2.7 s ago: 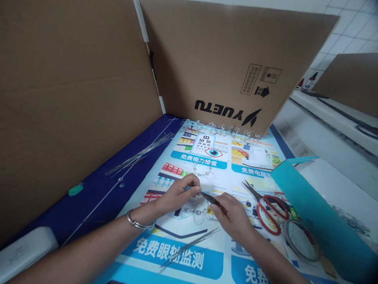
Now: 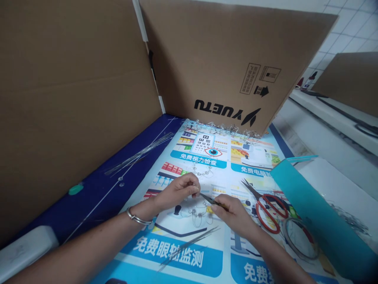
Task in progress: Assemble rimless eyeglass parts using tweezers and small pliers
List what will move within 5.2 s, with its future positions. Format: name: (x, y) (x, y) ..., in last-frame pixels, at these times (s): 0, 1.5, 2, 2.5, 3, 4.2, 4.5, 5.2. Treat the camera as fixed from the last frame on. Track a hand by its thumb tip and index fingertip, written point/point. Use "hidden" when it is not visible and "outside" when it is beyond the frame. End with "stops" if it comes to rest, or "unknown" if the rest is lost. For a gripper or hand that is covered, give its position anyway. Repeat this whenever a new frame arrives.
yellow-handled small pliers: (215, 203) (213, 204) (213, 205) (223, 196) (226, 192) stops
wire frame with clear beads: (197, 208) (196, 210) (196, 210) (195, 203) (193, 207) (199, 193) (206, 206) (198, 205)
left hand: (199, 187)/(197, 190) (198, 188)/(196, 191) (198, 188)/(197, 191) (199, 182)/(198, 184) (199, 184)/(198, 188) (192, 177)/(196, 179) (197, 199)/(201, 193) (192, 222)/(199, 192)
right hand: (213, 205)/(220, 214) (212, 208)/(217, 214) (212, 208)/(217, 214) (222, 197)/(224, 196) (197, 215)/(203, 200) (223, 199)/(215, 193) (230, 193)/(224, 187) (209, 211)/(205, 192)

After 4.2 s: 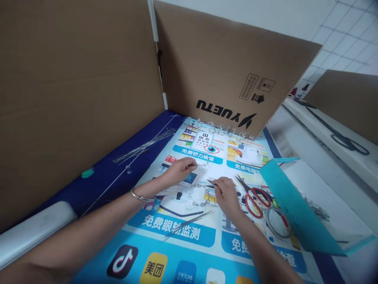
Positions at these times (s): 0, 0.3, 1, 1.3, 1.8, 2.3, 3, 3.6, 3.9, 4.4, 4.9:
wire frame with clear beads: (200, 181) (205, 191) (198, 191) (196, 190) stops
left hand: (195, 168)/(197, 170) (199, 184)/(202, 180) (193, 203)/(199, 181) (188, 202)/(196, 176) (186, 194)/(189, 184) (182, 192)/(186, 184) (179, 189)/(187, 181) stops
right hand: (218, 187)/(212, 182) (224, 183)/(220, 179) (207, 196)/(204, 181) (208, 198)/(205, 181) (208, 197)/(205, 187) (207, 194)/(208, 183) (210, 195)/(208, 183) stops

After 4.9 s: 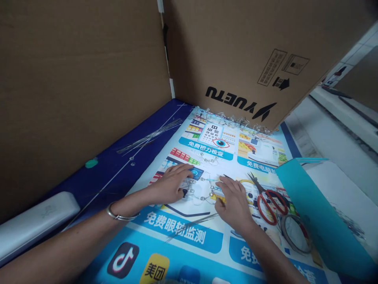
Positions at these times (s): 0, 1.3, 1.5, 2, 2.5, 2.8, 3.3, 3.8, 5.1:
left hand: (179, 189)/(194, 178) (189, 186)/(198, 175) (192, 185)/(198, 173) (195, 198)/(202, 193) (193, 195)/(197, 194) (194, 195)/(199, 193) (195, 197)/(203, 193) (193, 195)/(201, 192) (188, 194)/(192, 185)
right hand: (221, 198)/(217, 183) (219, 198)/(216, 184) (219, 199)/(216, 184) (212, 201)/(208, 191) (212, 202)/(209, 193) (213, 203)/(208, 193) (211, 205)/(206, 195) (213, 205)/(208, 197) (221, 198)/(218, 185)

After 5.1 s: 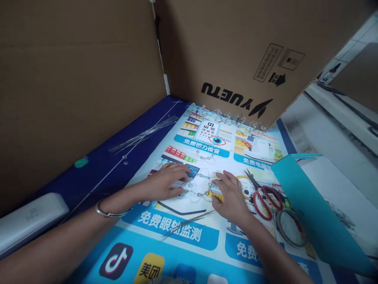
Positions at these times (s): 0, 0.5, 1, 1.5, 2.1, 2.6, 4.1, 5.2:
left hand: (183, 192)/(188, 183) (184, 186)/(189, 181) (179, 182)/(190, 180) (178, 182)/(190, 179) (178, 182)/(191, 178) (177, 182)/(190, 179) (197, 194)/(203, 173) (185, 177)/(192, 172)

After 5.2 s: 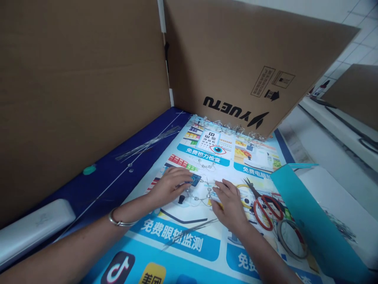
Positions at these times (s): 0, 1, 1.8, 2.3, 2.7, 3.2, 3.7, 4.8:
wire frame with clear beads: (200, 192) (198, 194) (196, 198) (178, 163) hidden hidden hidden hidden
left hand: (188, 185)/(194, 181) (185, 178)/(184, 177) (188, 179)/(186, 182) (177, 150)/(175, 152) unknown
right hand: (216, 201)/(213, 189) (221, 199)/(217, 187) (220, 201)/(217, 190) (221, 202)/(216, 193) (223, 199)/(217, 190) (212, 178)/(210, 167) (218, 177)/(217, 167) (220, 225)/(216, 228)

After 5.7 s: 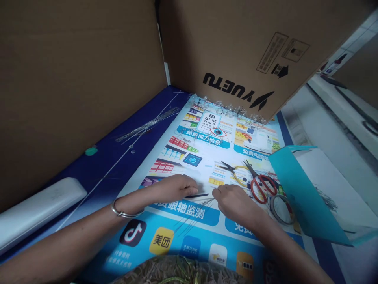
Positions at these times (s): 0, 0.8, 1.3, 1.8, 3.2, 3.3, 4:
single thin metal wire: (205, 197) (212, 156) (208, 155) stops
left hand: (198, 190)/(191, 196) (203, 158)/(204, 161) (203, 157)/(201, 161) (203, 159)/(202, 161) (198, 155)/(201, 156) (199, 153)/(202, 155) (207, 154)/(206, 155)
right hand: (222, 198)/(220, 200) (220, 161)/(218, 162) (212, 161)/(210, 161) (212, 161)/(210, 161) (215, 156)/(211, 157) (214, 156)/(210, 157) (212, 155)/(211, 153)

